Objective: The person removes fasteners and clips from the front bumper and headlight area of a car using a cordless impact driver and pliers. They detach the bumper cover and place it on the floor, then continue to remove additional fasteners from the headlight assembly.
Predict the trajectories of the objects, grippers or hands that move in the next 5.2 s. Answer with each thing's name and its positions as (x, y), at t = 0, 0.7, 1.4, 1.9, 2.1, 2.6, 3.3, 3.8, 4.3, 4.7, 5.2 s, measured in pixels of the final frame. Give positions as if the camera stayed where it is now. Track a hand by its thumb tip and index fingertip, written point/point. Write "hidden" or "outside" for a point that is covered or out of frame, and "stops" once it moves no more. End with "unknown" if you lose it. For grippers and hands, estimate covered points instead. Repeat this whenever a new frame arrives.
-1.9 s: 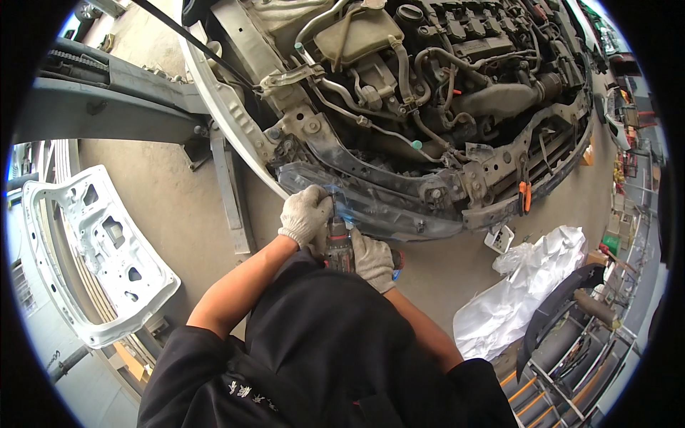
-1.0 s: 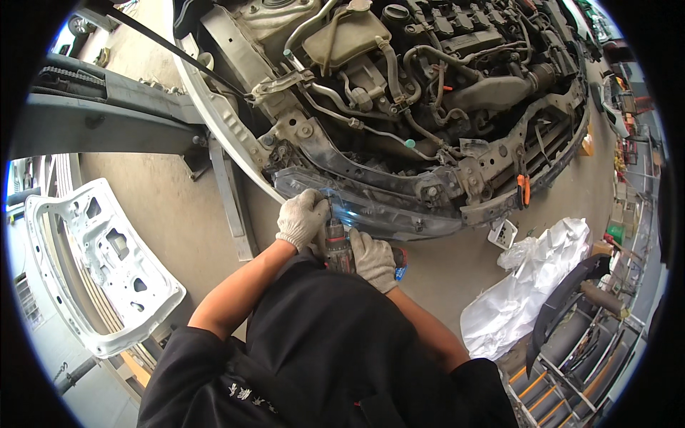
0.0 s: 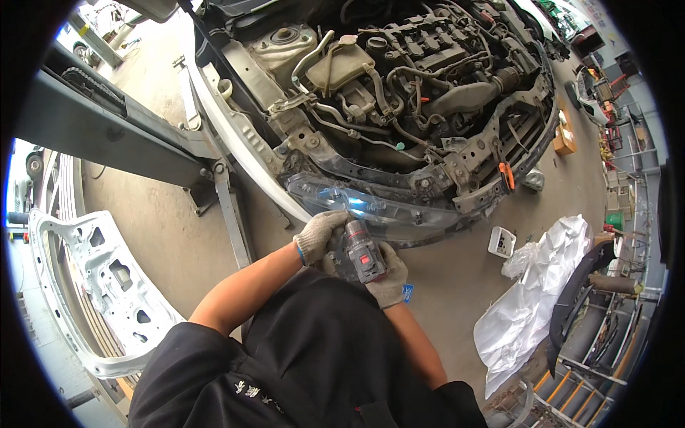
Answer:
red and black cordless impact driver: (362, 253) (351, 248) (350, 248) (349, 247) (348, 247) (346, 250) (351, 253) (368, 259) (415, 299) (419, 318) (390, 322)
left hand: (346, 213)/(347, 220) (344, 207)/(344, 215) (342, 207)/(344, 213) (341, 204)/(344, 211) (341, 204)/(343, 211) (341, 204)/(343, 210) (339, 199)/(338, 208) (346, 213)/(349, 218) (292, 243)/(292, 245) (323, 276)/(322, 276) (386, 278)/(384, 278)
right hand: (359, 260)/(376, 240) (363, 247)/(361, 229) (367, 245)/(361, 229) (355, 242)/(358, 234) (355, 244)/(357, 235) (351, 246)/(356, 237) (366, 250)/(362, 230) (375, 265)/(378, 241) (401, 312)/(414, 304) (409, 332)/(417, 328) (384, 328)/(388, 327)

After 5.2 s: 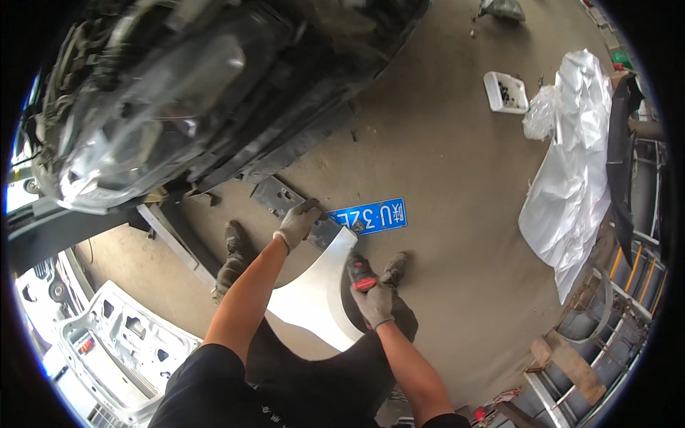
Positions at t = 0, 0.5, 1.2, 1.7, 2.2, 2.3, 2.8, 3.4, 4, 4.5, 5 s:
red and black cordless impact driver: (362, 275) (348, 252) (324, 293) (151, 354) (139, 323) (147, 313) (135, 219) (127, 214) (135, 208) stops
small metal bolt: hidden hidden hidden (95, 269) (95, 251) (102, 246) (103, 172) (107, 165) (105, 163) (101, 163) (96, 166)
left hand: (315, 214)/(320, 214) (329, 198)/(322, 205) (271, 269)/(278, 269) (87, 259)/(95, 265) (85, 243)/(96, 251) (92, 236)/(101, 246) (101, 170)/(111, 169) (103, 166)/(114, 162) (102, 165)/(113, 159) (100, 171)/(112, 165) (96, 171)/(107, 172)
right hand: (353, 288)/(364, 283) (346, 265)/(354, 250) (335, 293)/(332, 275) (175, 377)/(143, 348) (172, 352)/(126, 309) (174, 329)/(128, 287) (149, 221)/(127, 185) (139, 221)/(121, 185) (146, 207)/(130, 176) (146, 194)/(127, 168) (145, 196)/(126, 168)

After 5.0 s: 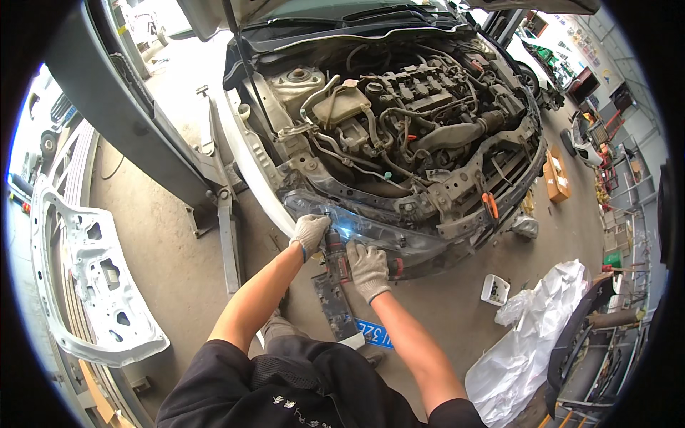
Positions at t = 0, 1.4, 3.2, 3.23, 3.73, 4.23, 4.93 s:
red and black cordless impact driver: (339, 259) (386, 366) (483, 357) (485, 353) (508, 329) (526, 313) (531, 290)
left hand: (330, 219)/(332, 225) (340, 276)/(352, 264) (338, 235)/(336, 243) (336, 235)/(334, 243) (441, 310)/(434, 315) (509, 308)/(499, 314) (506, 334)/(499, 335)
right hand: (356, 263)/(353, 240) (378, 375)/(395, 368) (478, 362)/(476, 365) (481, 358)/(479, 361) (505, 332)/(504, 335) (525, 317)/(523, 319) (530, 298)/(530, 298)

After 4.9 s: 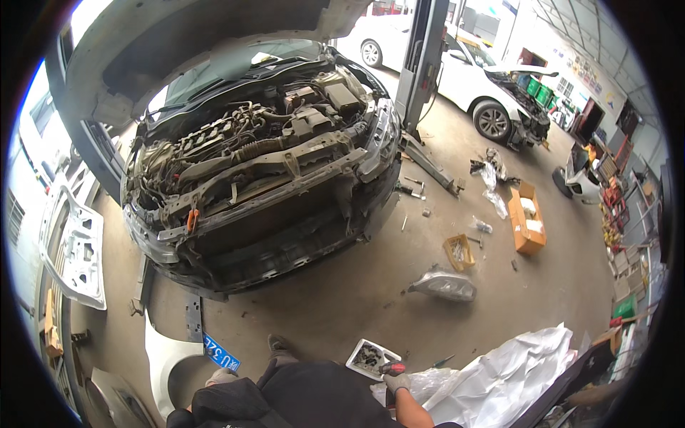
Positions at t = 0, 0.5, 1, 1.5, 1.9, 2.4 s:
red and black cordless impact driver: (393, 368) (390, 388) (398, 372) (397, 373) (385, 392) (378, 391)
left hand: (236, 377)/(233, 375) (241, 379)/(243, 374) (243, 378)/(246, 380) (246, 378)/(249, 382) (238, 368)/(238, 363) (241, 350)/(243, 342)
right hand: (384, 378)/(392, 379) (375, 389)/(388, 387) (364, 372)/(377, 368) (371, 379)/(383, 376) (375, 398)/(386, 395) (366, 396)/(376, 395)

